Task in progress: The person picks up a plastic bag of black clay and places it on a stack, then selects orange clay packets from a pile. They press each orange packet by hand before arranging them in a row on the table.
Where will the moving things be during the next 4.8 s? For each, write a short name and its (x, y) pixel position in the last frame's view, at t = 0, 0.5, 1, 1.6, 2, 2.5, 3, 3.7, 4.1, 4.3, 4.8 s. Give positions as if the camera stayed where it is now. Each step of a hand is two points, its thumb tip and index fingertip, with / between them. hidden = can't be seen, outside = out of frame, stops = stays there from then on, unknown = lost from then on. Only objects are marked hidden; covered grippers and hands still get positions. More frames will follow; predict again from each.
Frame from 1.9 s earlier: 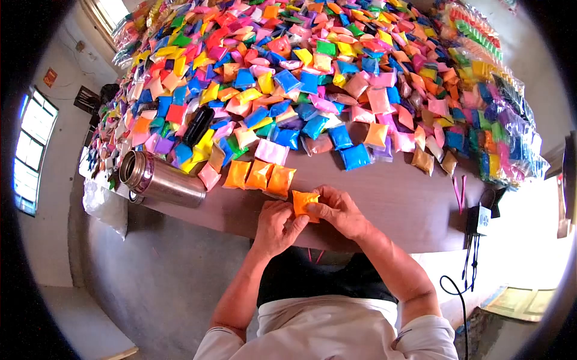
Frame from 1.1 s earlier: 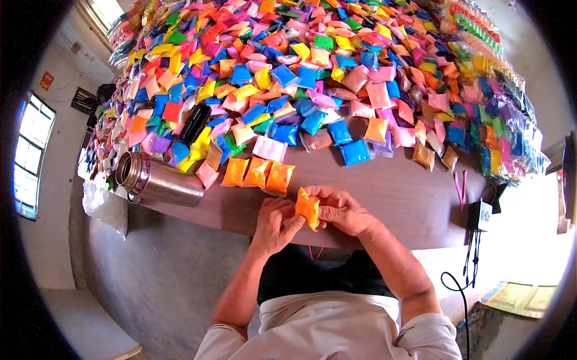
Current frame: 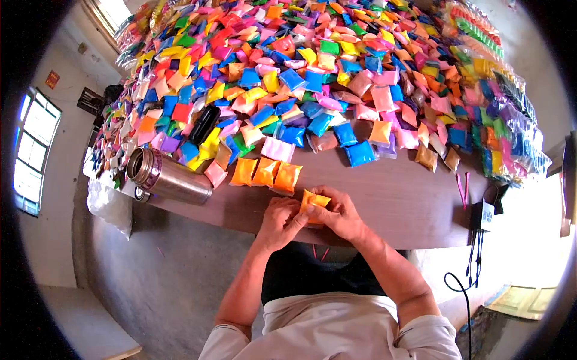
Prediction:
orange clay packet: (314, 205) (313, 204) (313, 200) (317, 202) (315, 200) (317, 186) (311, 179) stops
right hand: (309, 202)/(306, 200) (316, 197)/(307, 193) (311, 206)/(307, 196) (312, 200)/(308, 198) (312, 200)/(307, 195) (317, 185)/(316, 173) (314, 178)/(319, 160) (308, 179)/(310, 172) (308, 151)/(309, 147) (291, 111)/(293, 104) (297, 92)/(298, 97)

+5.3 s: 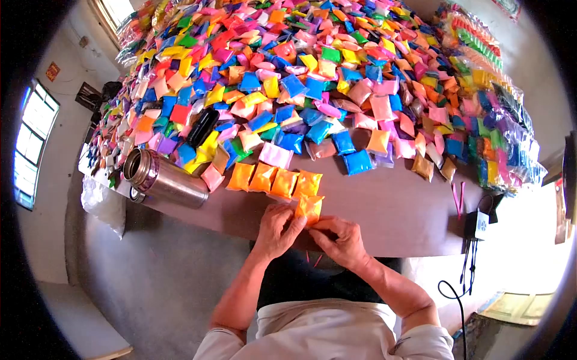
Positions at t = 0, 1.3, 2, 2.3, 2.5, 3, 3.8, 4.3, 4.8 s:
orange clay packet: (308, 209) (315, 212) (316, 211) (331, 200) (334, 189) stops
left hand: (304, 215)/(298, 214) (309, 217)/(294, 221) (309, 216)/(299, 218) (312, 218)/(299, 222) (315, 220)/(301, 223) (314, 221)/(301, 224) (312, 222)/(300, 224) (306, 222)/(298, 224) (314, 224)/(303, 222)
right hand: (315, 230)/(316, 223) (316, 206)/(309, 202) (313, 211)/(309, 201) (330, 202)/(333, 189) (332, 193)/(341, 174) (332, 188)/(333, 183) (229, 113)/(231, 101) (310, 160)/(309, 150) (318, 216)/(315, 203)

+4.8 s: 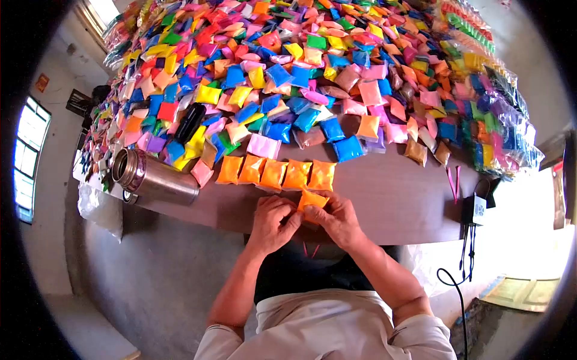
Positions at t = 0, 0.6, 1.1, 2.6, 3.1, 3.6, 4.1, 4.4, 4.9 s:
left hand: (305, 214)/(294, 212) (331, 228)/(321, 229) (334, 229)/(324, 233) (338, 232)/(330, 238) (339, 232)/(330, 237) (338, 230)/(329, 236) (336, 232)/(328, 238) (336, 228)/(330, 238) (341, 223)/(327, 236)
right hand: (309, 206)/(306, 193) (339, 218)/(334, 212) (342, 218)/(334, 215) (349, 182)/(357, 170) (344, 181)/(351, 173) (354, 168)/(357, 165) (429, 88)/(434, 83) (425, 74)/(431, 67) (422, 95)/(419, 87)

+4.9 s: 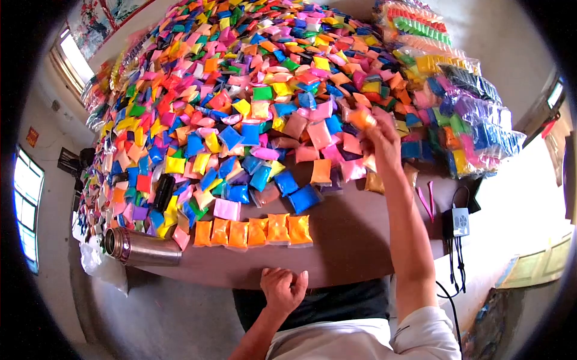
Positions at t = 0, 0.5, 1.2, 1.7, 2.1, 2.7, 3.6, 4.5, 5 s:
right hand: (370, 125)/(367, 116) (309, 257)/(307, 239) (297, 269)/(294, 263) (301, 263)/(295, 263) (296, 271)/(293, 265) stops

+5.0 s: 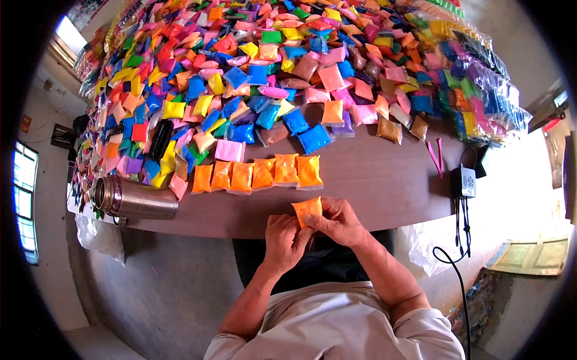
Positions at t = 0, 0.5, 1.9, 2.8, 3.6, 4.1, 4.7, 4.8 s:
right hand: (308, 215)/(302, 213) (312, 213)/(303, 215) (311, 221)/(305, 215) (318, 211)/(317, 207) (319, 213)/(315, 202) (337, 191)/(337, 180) (339, 163)/(348, 153) (345, 154)/(351, 147)

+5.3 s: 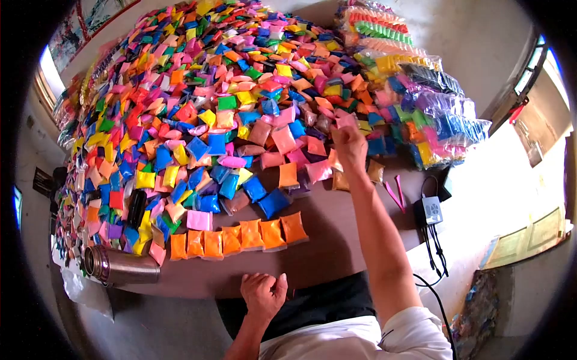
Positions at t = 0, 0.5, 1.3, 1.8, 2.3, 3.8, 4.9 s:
left hand: (283, 274)/(273, 285) (280, 261)/(271, 276) (277, 264)/(267, 277) (279, 273)/(270, 277) (283, 278)/(274, 280) stops
right hand: (341, 130)/(341, 130) (354, 99)/(359, 100) (346, 141)/(340, 138) (280, 264)/(274, 251) (279, 271)/(272, 262) (282, 273)/(277, 267) (282, 273)/(275, 270)

